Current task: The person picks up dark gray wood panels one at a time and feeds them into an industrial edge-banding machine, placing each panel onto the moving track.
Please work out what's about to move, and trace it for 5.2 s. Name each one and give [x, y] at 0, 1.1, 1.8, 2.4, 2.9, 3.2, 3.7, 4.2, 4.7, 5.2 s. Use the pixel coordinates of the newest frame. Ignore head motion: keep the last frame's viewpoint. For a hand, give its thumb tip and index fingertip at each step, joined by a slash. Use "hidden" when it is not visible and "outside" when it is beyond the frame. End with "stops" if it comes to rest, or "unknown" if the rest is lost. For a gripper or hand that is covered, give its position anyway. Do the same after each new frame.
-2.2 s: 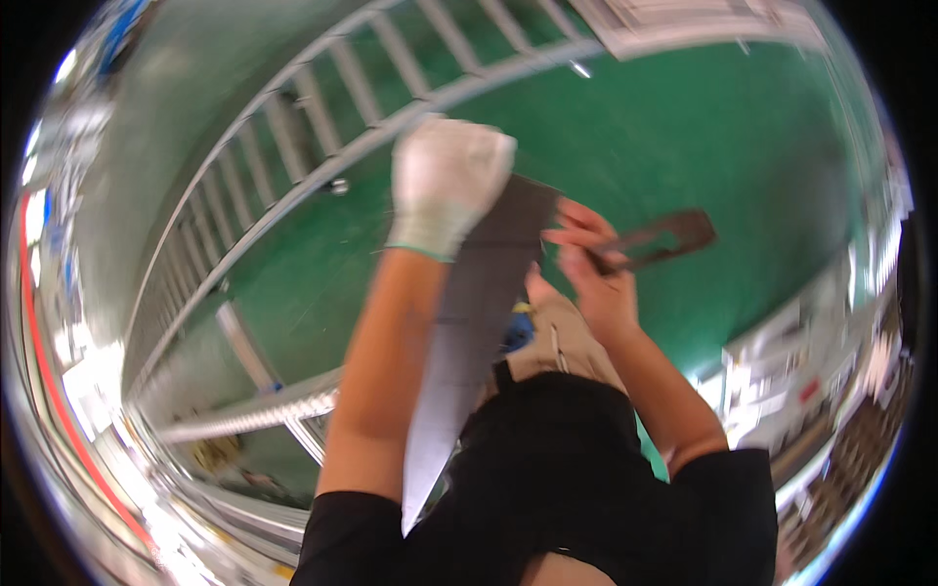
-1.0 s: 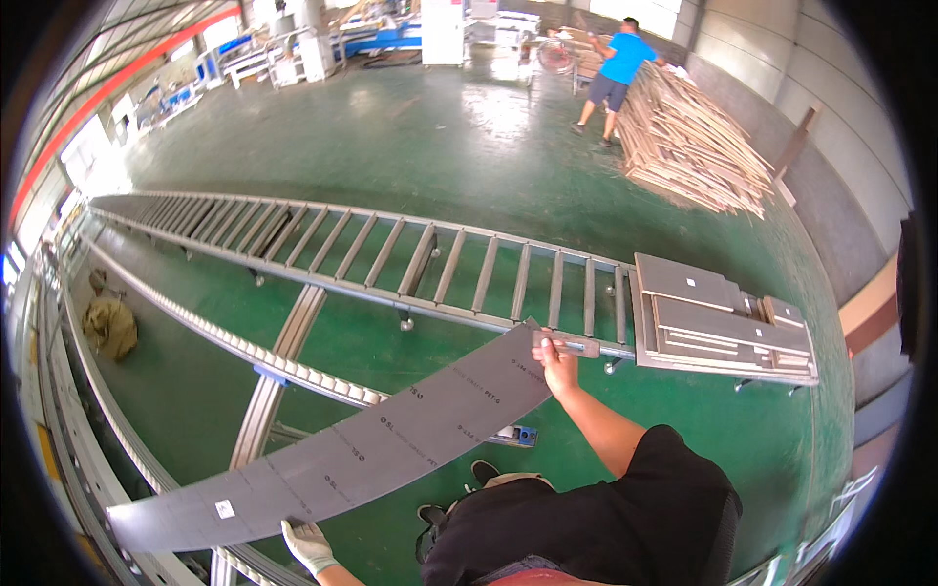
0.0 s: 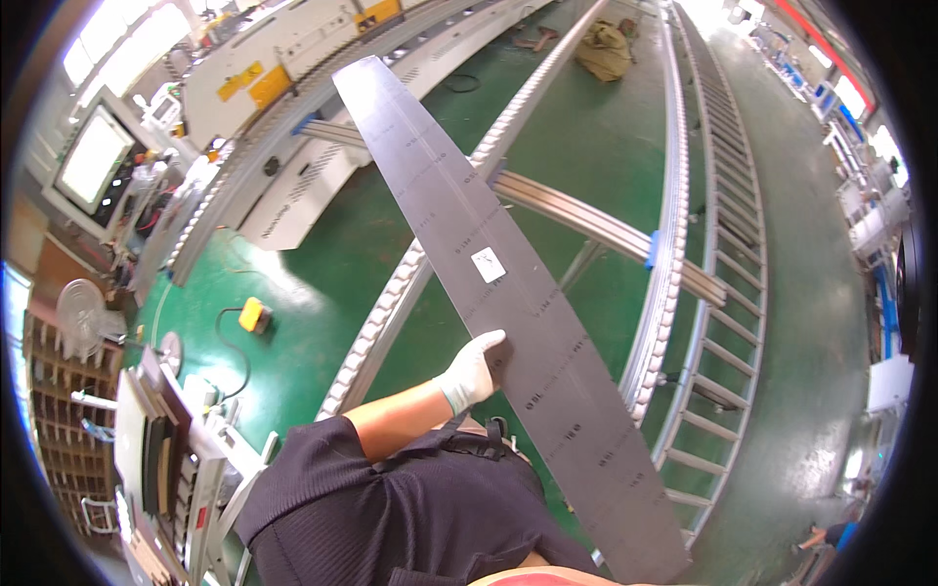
long narrow dark gray panel: [513, 308] [260, 430] [203, 389] [144, 311] [149, 289] [149, 280] [147, 257] [157, 249] [157, 243] [173, 228]
flat slotted metal scraper: hidden [640, 293] [419, 155] [234, 178] [219, 191] [193, 231] [187, 225] [217, 190] [235, 167] [238, 177]
left hand: [502, 335]/[514, 333] [215, 457]/[220, 440] [175, 405]/[179, 391] [139, 380]/[141, 372] [147, 374]/[151, 369] [149, 368]/[154, 365] [143, 353]/[150, 347] [153, 320]/[162, 315] [151, 313]/[149, 308] [169, 292]/[159, 285]
right hand: [669, 559]/[669, 563] [623, 295]/[631, 288] [406, 157]/[413, 151] [232, 176]/[237, 165] [220, 181]/[220, 171] [196, 223]/[193, 209] [191, 218]/[191, 204] [216, 178]/[226, 167] [230, 160]/[239, 148] [234, 169]/[240, 157]

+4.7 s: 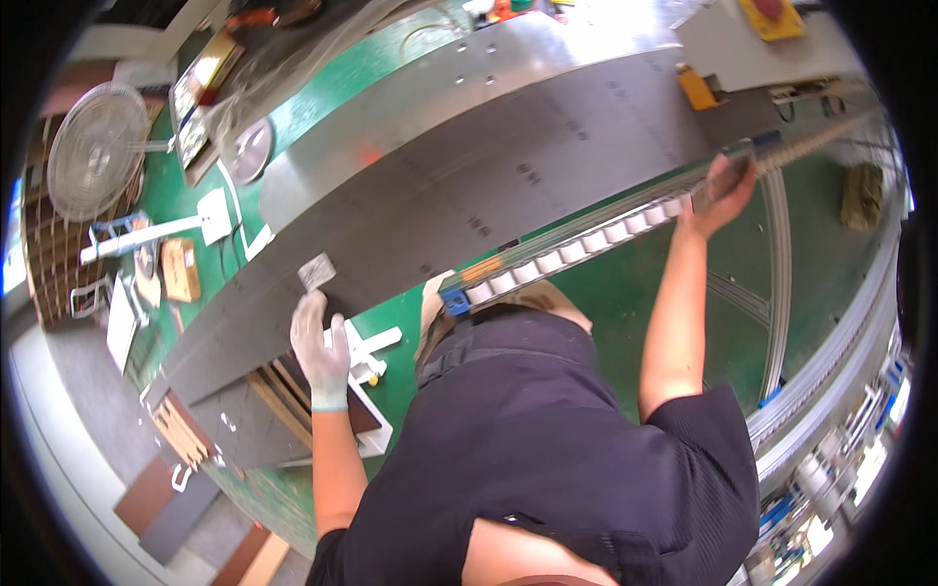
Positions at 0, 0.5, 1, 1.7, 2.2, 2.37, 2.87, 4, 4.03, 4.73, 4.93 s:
long narrow dark gray panel: [432, 205] [499, 169] [615, 133] [686, 119] [610, 137] [629, 134] [761, 125] [743, 123] [743, 123] [743, 123] hidden
flat slotted metal scraper: [718, 185] [698, 190] [725, 221] hidden hidden hidden [593, 274] [592, 246] [593, 245] [564, 200] [440, 94]
left hand: [336, 320]/[323, 297] [397, 282]/[363, 247] [310, 313]/[280, 294] [291, 309]/[267, 296] [366, 275]/[335, 258] [399, 263]/[366, 240] [458, 268]/[443, 225] [572, 157]/[561, 109] [571, 157]/[561, 110] [382, 226]/[354, 199] [389, 224]/[360, 196]
right hand: [727, 163]/[748, 158] [707, 170]/[728, 158] [721, 206]/[706, 155] unknown

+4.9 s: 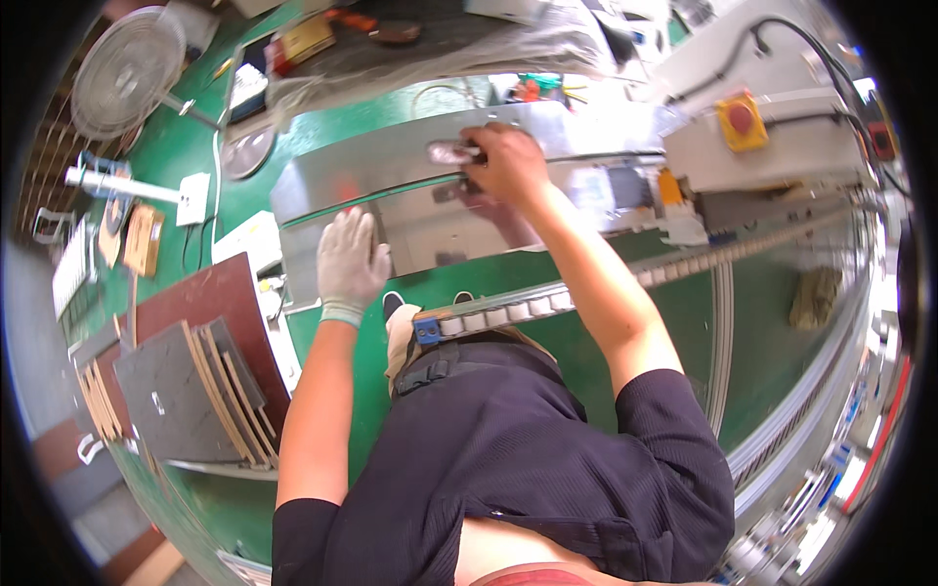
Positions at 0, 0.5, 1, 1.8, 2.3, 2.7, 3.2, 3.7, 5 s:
flat slotted metal scraper: [462, 152] [429, 138] [438, 137] stops
rectangular dark gray panel: [169, 400] [169, 400] [169, 400] [171, 425] [185, 447] [231, 468] [345, 465] [512, 421] [648, 325]
left hand: [383, 249]/[366, 217] [389, 248]/[371, 222] [259, 400]/[232, 390] [243, 439]/[227, 454] [262, 470]/[263, 461] [311, 470]/[320, 458] [313, 481]/[322, 464] [417, 388]/[429, 373] [548, 296]/[546, 300]
right hand: [465, 170]/[469, 142] [437, 145]/[441, 106] [439, 291]/[438, 270] [197, 330]/[192, 295] [236, 367]/[234, 331] [321, 420]/[323, 413] [459, 439]/[468, 423] [558, 461]/[558, 454] [620, 426]/[603, 409]

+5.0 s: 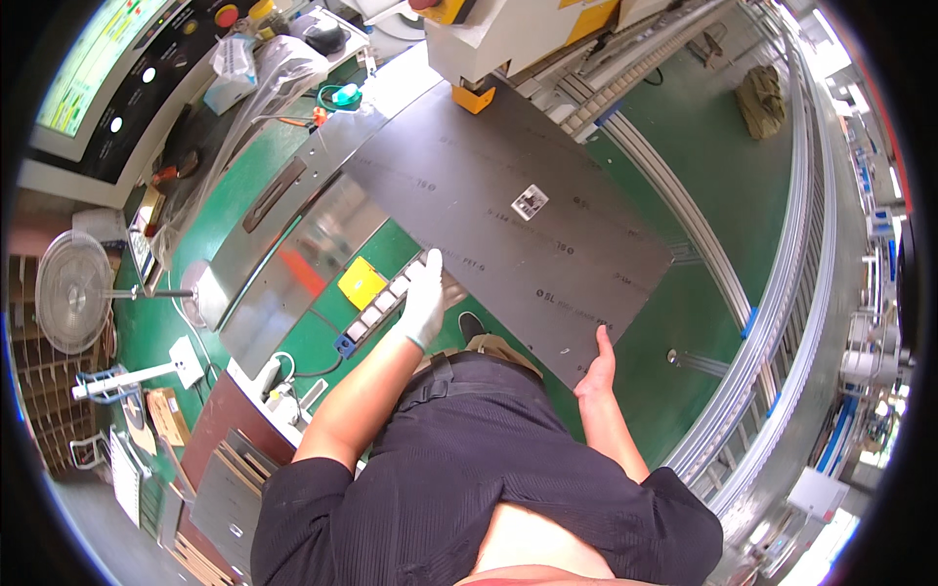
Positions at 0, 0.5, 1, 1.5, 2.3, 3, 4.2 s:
rectangular dark gray panel: [513, 212] [565, 158] [488, 313] stops
rectangular dark gray panel: [232, 520] [232, 520] [249, 521] [252, 529] [273, 506] [346, 408] [437, 260]
left hand: [436, 252]/[450, 256] [399, 289]/[413, 280] [303, 510]/[286, 526] [315, 535]/[320, 543] [323, 559]/[314, 542] [283, 422]/[291, 402] [339, 248]/[326, 216]
right hand: [604, 326]/[581, 321] [639, 262]/[653, 254] [330, 398]/[308, 386] [344, 478]/[338, 468] [290, 436]/[295, 428] [532, 424]/[522, 420] [571, 371]/[547, 364]

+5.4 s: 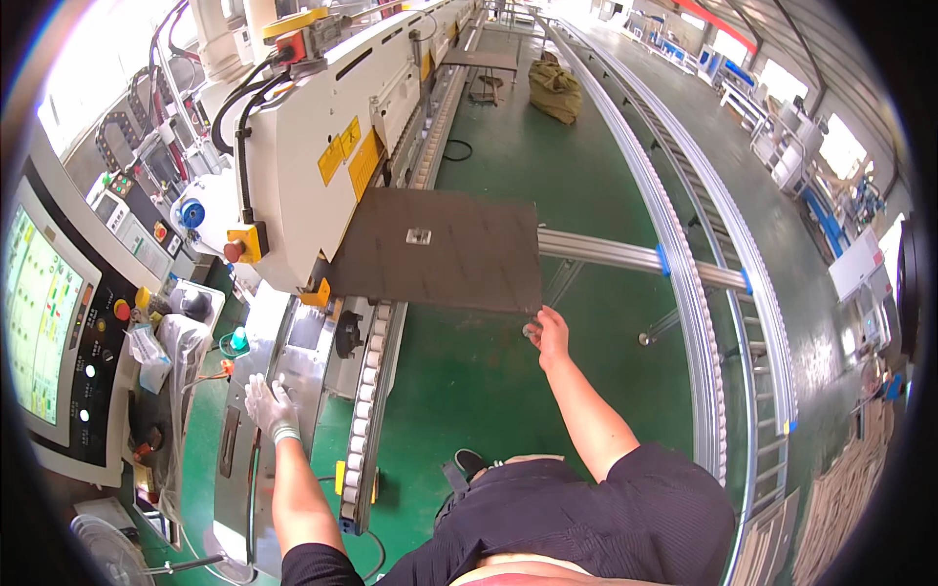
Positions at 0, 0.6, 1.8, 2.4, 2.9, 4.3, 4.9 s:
rectangular dark gray panel: [432, 246] [470, 57] stops
rectangular dark gray panel: outside outside outside outside outside [394, 501] [387, 431]
left hand: [276, 383]/[258, 375] outside outside outside outside [297, 528]/[270, 511] [293, 481]/[266, 462]
right hand: [539, 315]/[537, 311] [473, 453]/[476, 449] outside outside outside [574, 499]/[581, 490] [568, 463]/[585, 443]

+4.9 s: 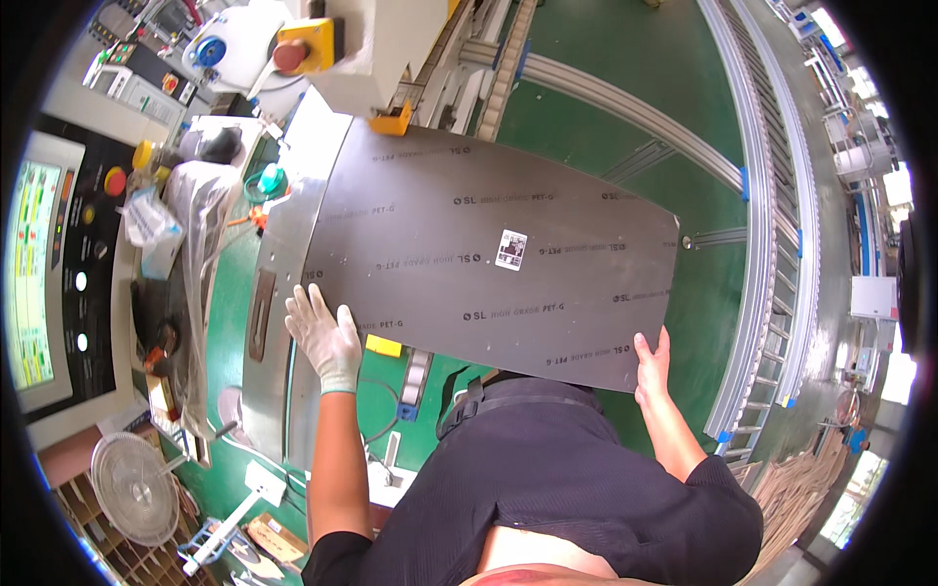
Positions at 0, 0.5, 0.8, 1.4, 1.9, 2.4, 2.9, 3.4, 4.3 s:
rectangular dark gray panel: [494, 253] [625, 161] [852, 292] [831, 355] [831, 355] [831, 355] [831, 355] [831, 355] hidden
left hand: [342, 310]/[310, 287] [335, 237]/[300, 220] [343, 215]/[305, 197] [496, 285]/[482, 241] [506, 336]/[499, 295] [495, 340]/[492, 302] [468, 328]/[466, 290] [423, 316]/[415, 278] [351, 415]/[334, 396]
right hand: [639, 335]/[653, 320] [647, 244]/[657, 238] [643, 199]/[655, 200] [589, 322]/[589, 322] [565, 403]/[566, 402] [576, 431]/[575, 432] [568, 393]/[567, 396] [578, 377]/[573, 375] [530, 329]/[534, 321]

